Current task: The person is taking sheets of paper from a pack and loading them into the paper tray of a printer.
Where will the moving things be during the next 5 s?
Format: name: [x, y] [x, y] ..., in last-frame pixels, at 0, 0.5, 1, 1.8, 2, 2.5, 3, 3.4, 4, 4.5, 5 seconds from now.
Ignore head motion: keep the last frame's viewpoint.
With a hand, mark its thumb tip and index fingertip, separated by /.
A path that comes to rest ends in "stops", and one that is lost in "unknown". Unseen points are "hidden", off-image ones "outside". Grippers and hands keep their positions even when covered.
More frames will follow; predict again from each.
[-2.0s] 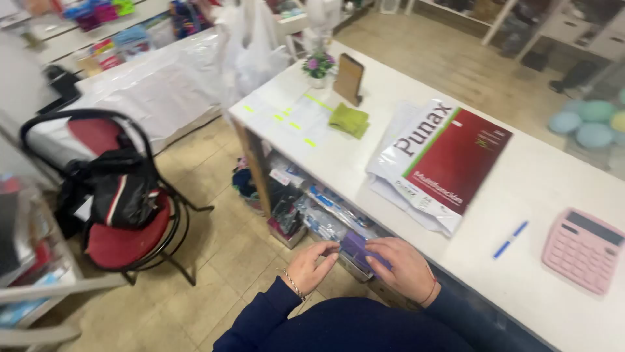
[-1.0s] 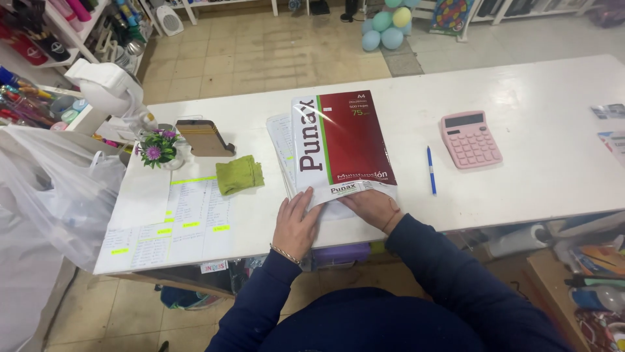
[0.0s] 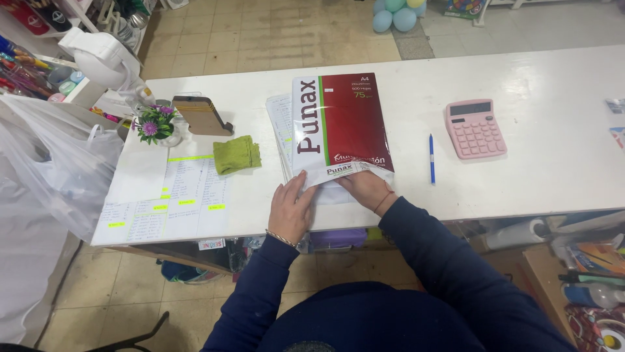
stack of white paper sheets: hidden hidden hidden hidden hidden hidden hidden hidden hidden [354, 230] [370, 261]
left hand: [306, 204]/[314, 185] [306, 204]/[314, 185] [307, 203]/[312, 186] [306, 201]/[313, 184] [305, 202]/[310, 183] [306, 201]/[309, 185] [306, 201]/[310, 185] [305, 201]/[309, 185] [313, 207]/[310, 188] [300, 222]/[312, 220] [310, 268]/[328, 254]
right hand: [336, 181]/[335, 172] [336, 181]/[336, 173] [334, 181]/[333, 172] [337, 180]/[333, 172] [342, 186]/[330, 177] [339, 186]/[332, 176] [340, 182]/[330, 174] [339, 188]/[330, 181] [334, 199]/[333, 186] [354, 281]/[344, 269] [418, 232]/[421, 206]

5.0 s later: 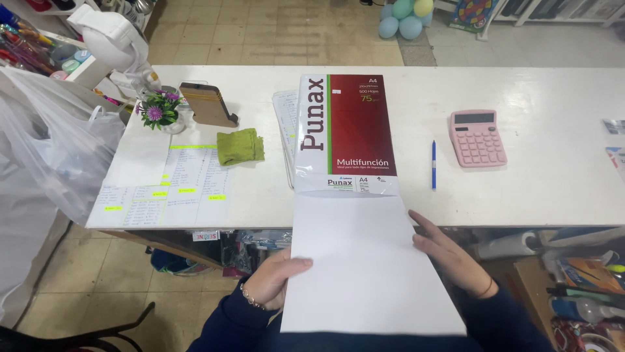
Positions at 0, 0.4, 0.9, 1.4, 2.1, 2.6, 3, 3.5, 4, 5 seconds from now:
stack of white paper sheets: [361, 262] [401, 273] [346, 145] [341, 149] [338, 132] stops
white paper sheet: hidden hidden hidden hidden [351, 174] [331, 211] [282, 300] outside outside outside
left hand: [307, 262]/[325, 250] [337, 285]/[353, 261] [310, 157]/[301, 148] [300, 188]/[291, 178] [314, 228]/[324, 242] [303, 258]/[309, 264] outside outside outside outside
right hand: [415, 234]/[419, 209] [481, 270]/[463, 260] [392, 177]/[393, 158] [387, 185]/[402, 168] [385, 222]/[385, 202] [358, 274]/[348, 278] [317, 294]/[332, 292] outside outside outside

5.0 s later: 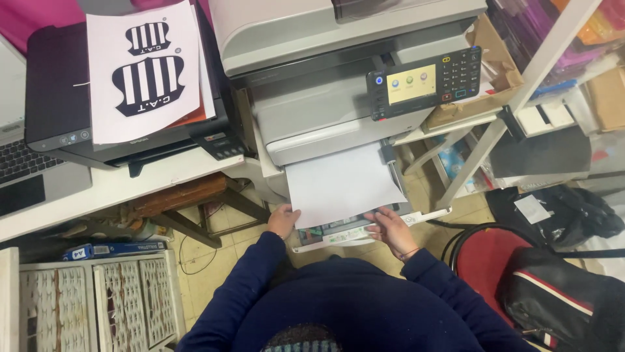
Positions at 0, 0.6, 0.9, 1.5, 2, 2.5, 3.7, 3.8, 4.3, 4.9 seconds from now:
left hand: [300, 211]/[295, 207] [318, 218]/[304, 197] [317, 213]/[302, 191] [321, 227]/[298, 210] [337, 235]/[337, 220] outside outside outside outside outside
right hand: [379, 214]/[376, 207] [357, 200]/[362, 189] [349, 195]/[363, 173] [354, 197]/[368, 178] [366, 256]/[378, 237] outside outside outside outside outside

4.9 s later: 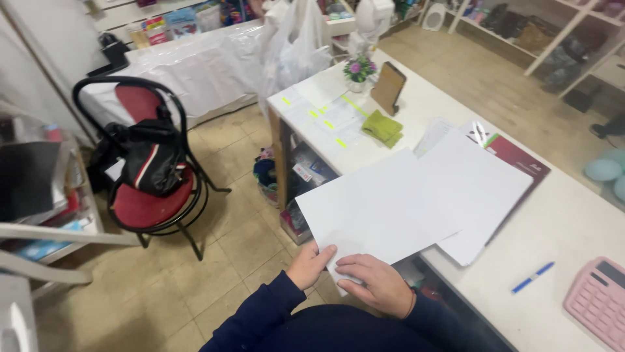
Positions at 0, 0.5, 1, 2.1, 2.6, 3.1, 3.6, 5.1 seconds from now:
white paper sheet: [376, 215] [203, 223] [56, 316] outside outside outside outside outside
left hand: [333, 247]/[339, 247] [148, 284]/[159, 276] outside outside outside outside outside [377, 249]/[381, 239]
right hand: [343, 283]/[340, 271] [210, 284]/[211, 275] [82, 308]/[88, 298] outside outside outside outside [424, 238]/[432, 221]

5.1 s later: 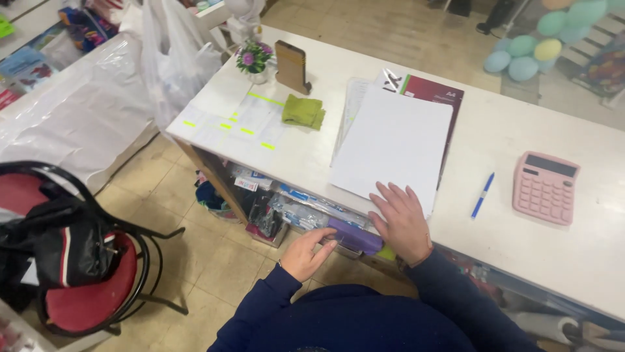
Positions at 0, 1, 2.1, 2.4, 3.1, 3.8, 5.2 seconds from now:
white paper sheet: hidden [395, 137] [378, 163] [360, 170] [225, 245] outside outside
left hand: [333, 245]/[333, 232] [335, 213]/[340, 206] [342, 225]/[346, 214] [327, 214]/[336, 223] [210, 310]/[210, 300] outside outside
right hand: [371, 216]/[371, 196] [396, 194]/[396, 187] [394, 198]/[397, 195] [348, 237]/[346, 227] [280, 289]/[275, 266] outside outside

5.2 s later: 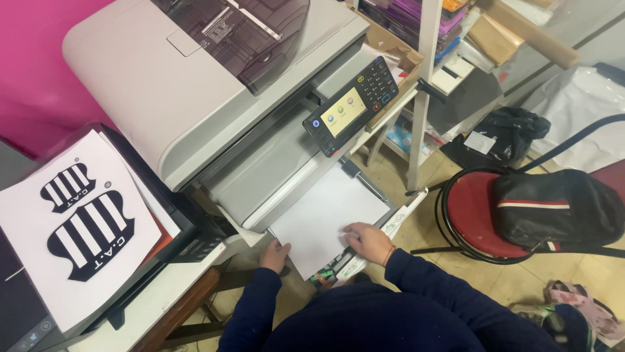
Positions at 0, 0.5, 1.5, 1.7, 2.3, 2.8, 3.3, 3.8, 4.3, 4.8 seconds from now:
white paper sheet: [328, 218] [318, 211] [326, 218] [326, 218] hidden hidden hidden hidden hidden hidden
left hand: [291, 244]/[286, 242] [309, 254]/[293, 237] [392, 315]/[398, 301] outside outside outside outside outside outside outside
right hand: [345, 238]/[343, 233] [327, 221]/[335, 196] [421, 323]/[431, 306] outside outside outside outside outside outside outside

